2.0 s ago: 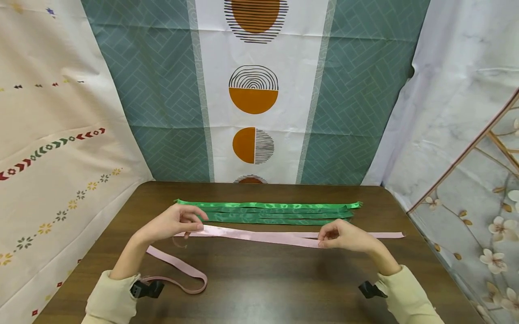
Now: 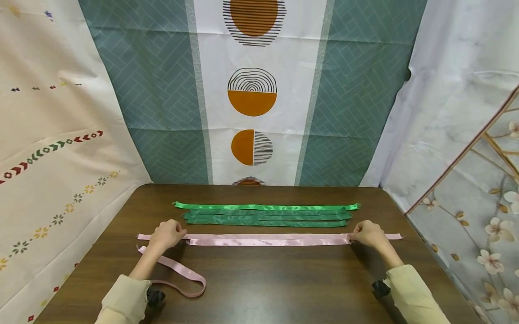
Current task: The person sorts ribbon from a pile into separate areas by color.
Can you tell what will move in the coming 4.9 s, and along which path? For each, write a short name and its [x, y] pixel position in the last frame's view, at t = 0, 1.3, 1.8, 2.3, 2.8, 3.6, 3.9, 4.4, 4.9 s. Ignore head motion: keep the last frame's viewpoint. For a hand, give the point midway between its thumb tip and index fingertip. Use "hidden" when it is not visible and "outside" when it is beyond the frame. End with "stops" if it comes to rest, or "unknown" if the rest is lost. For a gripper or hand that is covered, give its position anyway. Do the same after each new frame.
left hand: [180, 236] [180, 230] [183, 229] [184, 229] [187, 228] [188, 231] [190, 231] [188, 235] [187, 240]
right hand: [351, 239] [351, 230] [349, 223] [346, 212] [342, 212] [334, 215] [331, 215] [319, 222] [312, 226]

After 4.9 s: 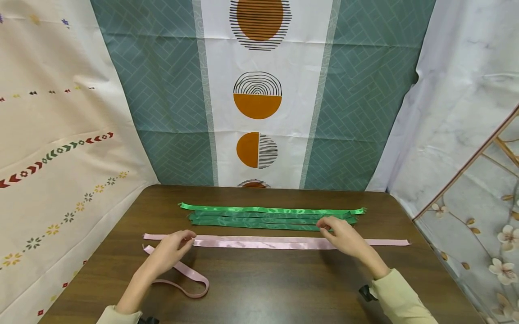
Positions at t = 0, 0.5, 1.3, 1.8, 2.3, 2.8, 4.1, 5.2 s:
pink satin ribbon: [208, 286] [208, 286] [208, 286] [208, 286] [209, 281] [227, 265] [266, 255] [272, 253]
left hand: [192, 240] [192, 246] [193, 250] [198, 275] [206, 277] [220, 264] [211, 261] [206, 252]
right hand: [316, 230] [308, 234] [283, 247] [263, 257] [254, 269] [238, 263] [317, 255] [336, 257]

